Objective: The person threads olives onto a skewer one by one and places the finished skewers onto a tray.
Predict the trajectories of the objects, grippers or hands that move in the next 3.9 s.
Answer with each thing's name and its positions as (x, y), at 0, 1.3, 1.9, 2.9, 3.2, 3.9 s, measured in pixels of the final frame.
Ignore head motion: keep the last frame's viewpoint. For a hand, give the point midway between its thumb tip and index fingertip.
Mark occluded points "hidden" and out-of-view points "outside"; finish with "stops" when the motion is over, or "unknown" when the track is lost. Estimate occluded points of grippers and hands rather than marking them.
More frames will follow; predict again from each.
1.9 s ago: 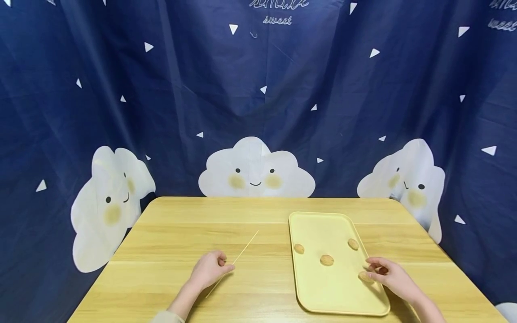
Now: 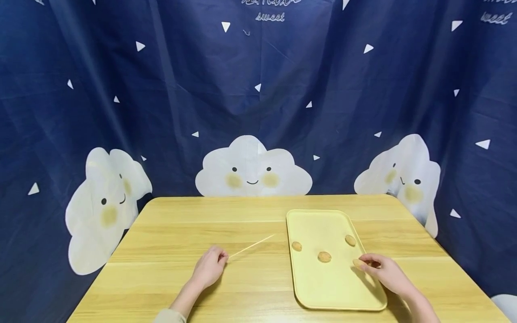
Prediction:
thin wooden skewer: (240, 252) (261, 252) (264, 255) (268, 259) (269, 259) (273, 259)
yellow-brown olive: (360, 264) (327, 250) (316, 250) (314, 252) stops
left hand: (225, 260) (238, 261) (240, 264) (242, 267) (242, 266) (249, 265)
right hand: (358, 264) (326, 251) (313, 252) stops

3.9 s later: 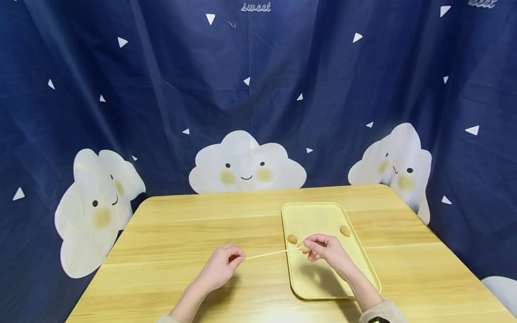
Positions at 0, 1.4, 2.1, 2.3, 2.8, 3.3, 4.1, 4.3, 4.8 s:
yellow-brown olive: (305, 247) (309, 244) (316, 243) (316, 245) (313, 250) (312, 250) (311, 248) (310, 248) (306, 245)
left hand: (243, 261) (249, 258) (243, 252) (239, 248) (237, 255) (238, 257) (238, 253) stops
right hand: (303, 244) (308, 246) (316, 245) (316, 247) (313, 253) (312, 254) (310, 252) (309, 250) (306, 249)

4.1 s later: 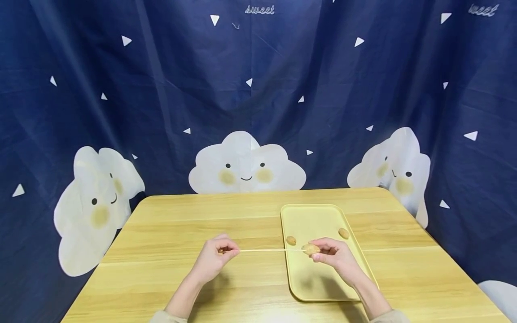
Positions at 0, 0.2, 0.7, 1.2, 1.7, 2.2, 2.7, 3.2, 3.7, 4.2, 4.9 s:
thin wooden skewer: (265, 250) (266, 251) (266, 249) (266, 246) (266, 247) (267, 246) (270, 247) (272, 247) (279, 246) (283, 247) (286, 247)
yellow-brown olive: (311, 249) (310, 249) (306, 246) (304, 242) (300, 244) stops
left hand: (238, 254) (239, 254) (238, 253) (237, 251) (238, 252) (239, 251) (243, 252) (245, 252) (251, 251) (256, 251) (260, 253)
right hand: (310, 253) (309, 251) (306, 250) (303, 246) (299, 247) stops

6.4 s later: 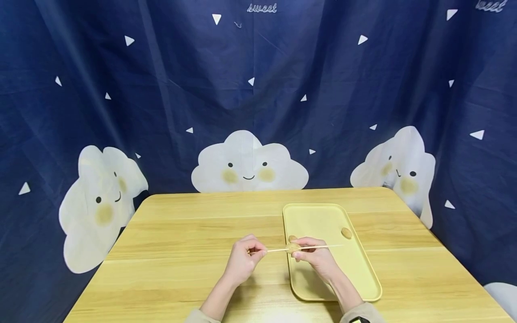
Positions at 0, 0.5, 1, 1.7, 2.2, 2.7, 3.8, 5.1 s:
thin wooden skewer: (292, 249) (292, 248) (292, 249) (291, 247) (289, 248) (290, 247) (287, 252) (275, 248)
yellow-brown olive: (292, 248) (292, 248) (289, 249) (289, 247) (286, 248) (287, 248) (283, 253) (268, 250)
left hand: (265, 255) (267, 255) (267, 256) (266, 254) (264, 256) (266, 255) (265, 259) (249, 258)
right hand: (291, 252) (290, 252) (287, 253) (287, 248) (284, 250) (285, 250) (283, 255) (320, 245)

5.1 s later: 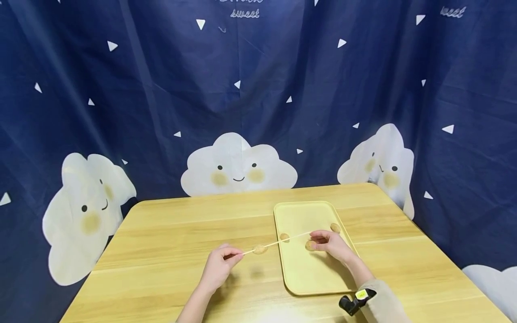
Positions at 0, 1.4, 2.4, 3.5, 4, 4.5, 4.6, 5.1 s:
yellow-brown olive: (259, 249) (253, 251) (250, 255) (250, 257) (255, 253) (256, 252) (256, 251) (259, 247)
yellow-brown olive: (312, 245) (305, 240) (308, 237) (305, 242) (305, 239) (301, 239) stops
left hand: (242, 257) (234, 259) (232, 264) (231, 264) (235, 261) (238, 260) (238, 259) (241, 255)
right hand: (310, 241) (303, 243) (306, 238) (302, 244) (302, 242) (298, 242) (297, 242) (299, 236)

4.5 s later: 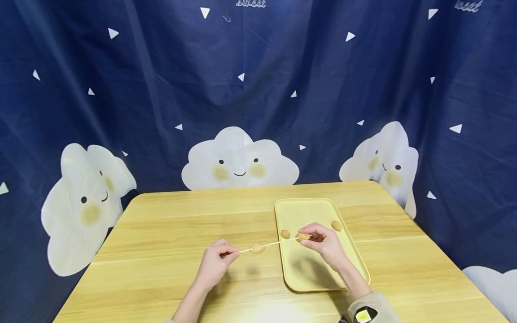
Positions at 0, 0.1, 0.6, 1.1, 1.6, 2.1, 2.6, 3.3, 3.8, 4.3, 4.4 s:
thin wooden skewer: (266, 245) (266, 245) (268, 242) (268, 241) (272, 241) (275, 242) (274, 242) (275, 243) (276, 244) (274, 244) (271, 243)
yellow-brown olive: (257, 249) (257, 248) (260, 244) (260, 244) (264, 244) (268, 244) (267, 245) (267, 245) (268, 246) (265, 246) (263, 246)
yellow-brown olive: (303, 237) (302, 237) (302, 234) (302, 234) (298, 235) (294, 237) (288, 238) (284, 240) (284, 242) (281, 242) (279, 241)
left hand: (238, 256) (238, 255) (242, 252) (241, 251) (246, 251) stops
right hand: (299, 239) (299, 239) (301, 234) (304, 235) (299, 236) (295, 238) (289, 240) (285, 244) (285, 244) (285, 242) (288, 241)

